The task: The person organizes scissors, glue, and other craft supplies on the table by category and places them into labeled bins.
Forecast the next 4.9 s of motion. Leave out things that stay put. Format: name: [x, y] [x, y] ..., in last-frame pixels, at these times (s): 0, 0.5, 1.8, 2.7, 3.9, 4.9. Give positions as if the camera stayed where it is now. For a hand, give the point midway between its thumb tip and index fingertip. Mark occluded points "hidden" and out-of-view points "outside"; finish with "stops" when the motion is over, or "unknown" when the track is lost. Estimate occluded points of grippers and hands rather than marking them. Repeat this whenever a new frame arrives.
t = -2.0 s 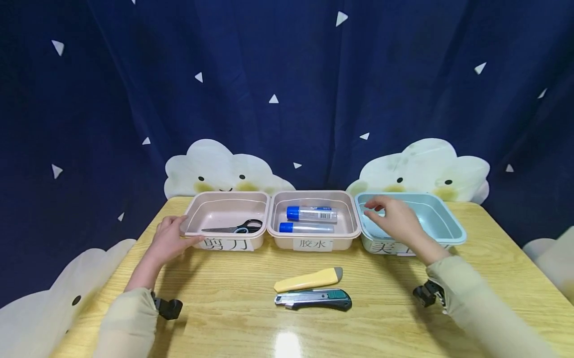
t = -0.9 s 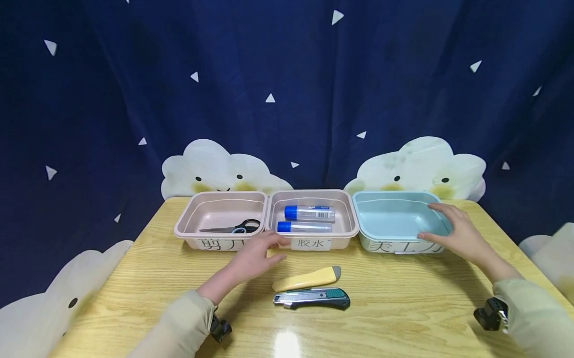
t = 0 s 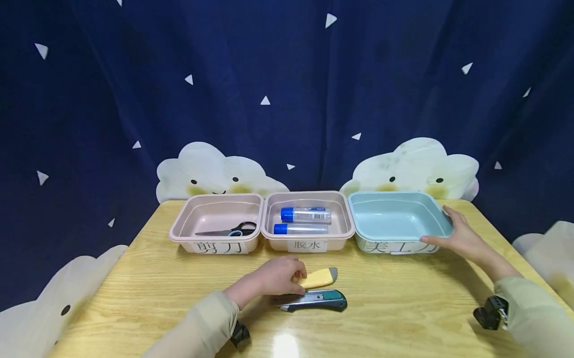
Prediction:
yellow utility knife: [305, 279] [309, 280] [340, 268] [379, 229] [402, 210] [384, 219]
left hand: [307, 285] [311, 286] [333, 269] [370, 231] [395, 214] [382, 219]

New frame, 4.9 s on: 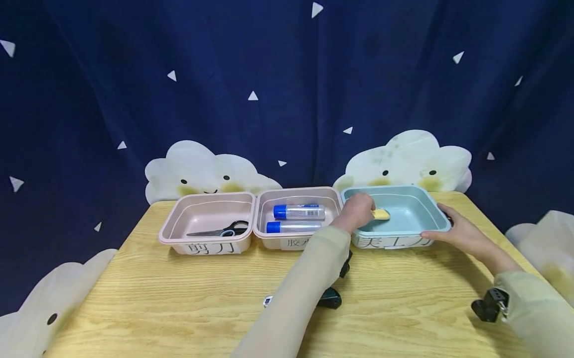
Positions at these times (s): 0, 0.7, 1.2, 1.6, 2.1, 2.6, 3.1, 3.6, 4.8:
black, green and silver utility knife: [309, 299] [309, 299] [309, 299] [309, 299] [309, 299] [309, 299] [304, 300] [305, 299] [363, 239]
left hand: [376, 214] [380, 213] [381, 214] [377, 229] [357, 257] [326, 278] [308, 302] [305, 298] [350, 244]

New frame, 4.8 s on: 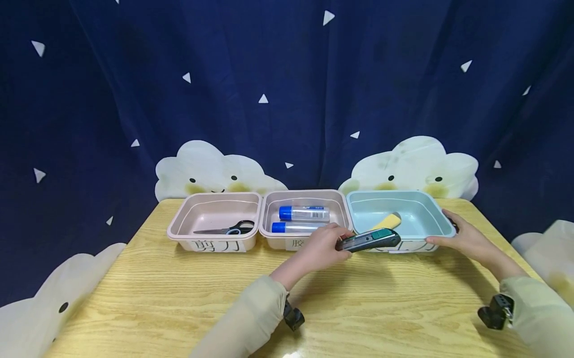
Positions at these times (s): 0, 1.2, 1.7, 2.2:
black, green and silver utility knife: [368, 241] [395, 219] [398, 213] [391, 225]
left hand: [355, 246] [381, 219] [388, 215] [384, 221]

